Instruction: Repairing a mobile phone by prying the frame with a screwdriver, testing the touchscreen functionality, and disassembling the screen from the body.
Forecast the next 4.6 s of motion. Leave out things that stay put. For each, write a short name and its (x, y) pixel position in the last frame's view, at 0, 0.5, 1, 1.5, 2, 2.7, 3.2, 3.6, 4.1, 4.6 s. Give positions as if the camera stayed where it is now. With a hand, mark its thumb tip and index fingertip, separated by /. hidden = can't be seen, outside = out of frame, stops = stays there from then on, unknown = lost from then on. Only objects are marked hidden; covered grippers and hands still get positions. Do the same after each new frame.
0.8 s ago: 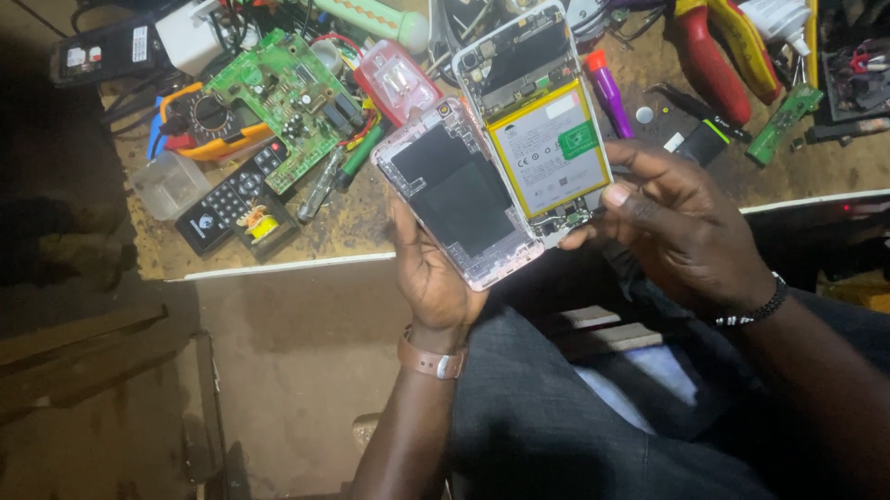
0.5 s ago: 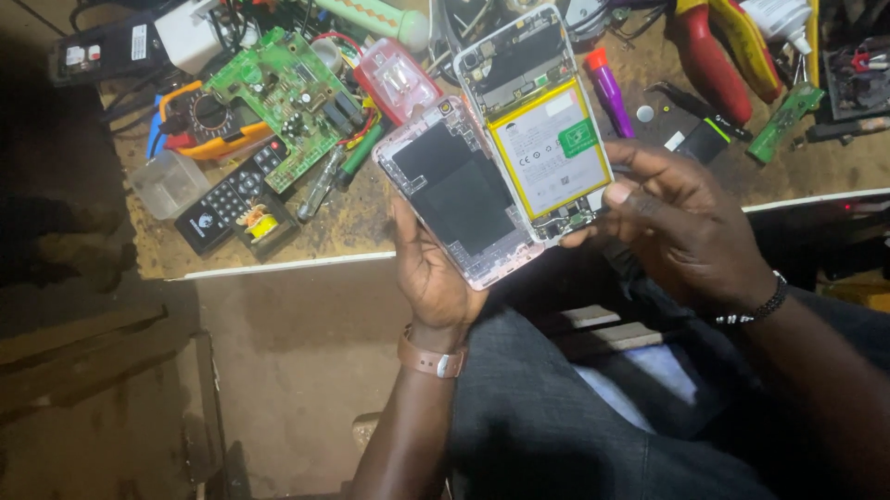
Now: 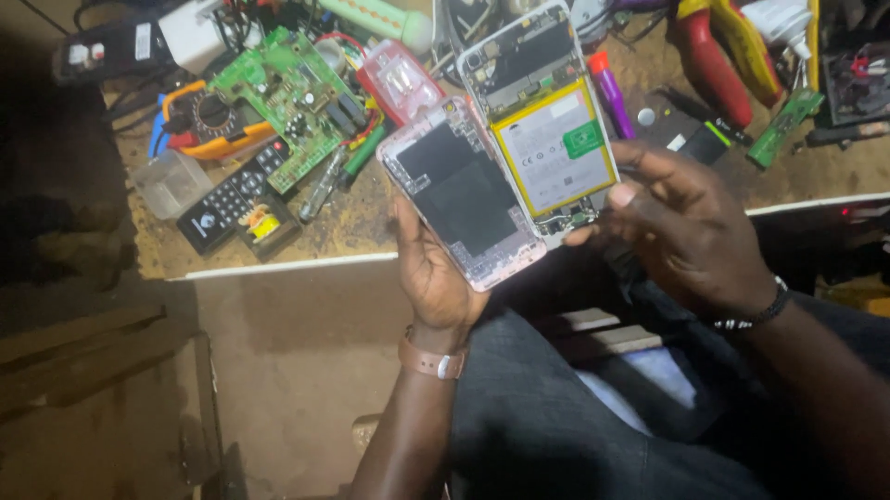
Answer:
left hand: (395, 205)/(430, 148) (395, 204)/(438, 147) (396, 203)/(442, 147) (398, 198)/(458, 144) (396, 202)/(447, 147) (394, 203)/(438, 149) (397, 204)/(434, 154) (397, 203)/(437, 154) (396, 206)/(440, 148) (396, 203)/(441, 146)
right hand: (613, 195)/(583, 168) (622, 194)/(595, 159) (625, 195)/(599, 155) (622, 195)/(595, 149) (622, 193)/(598, 158) (622, 195)/(598, 149) (614, 204)/(591, 161) stops

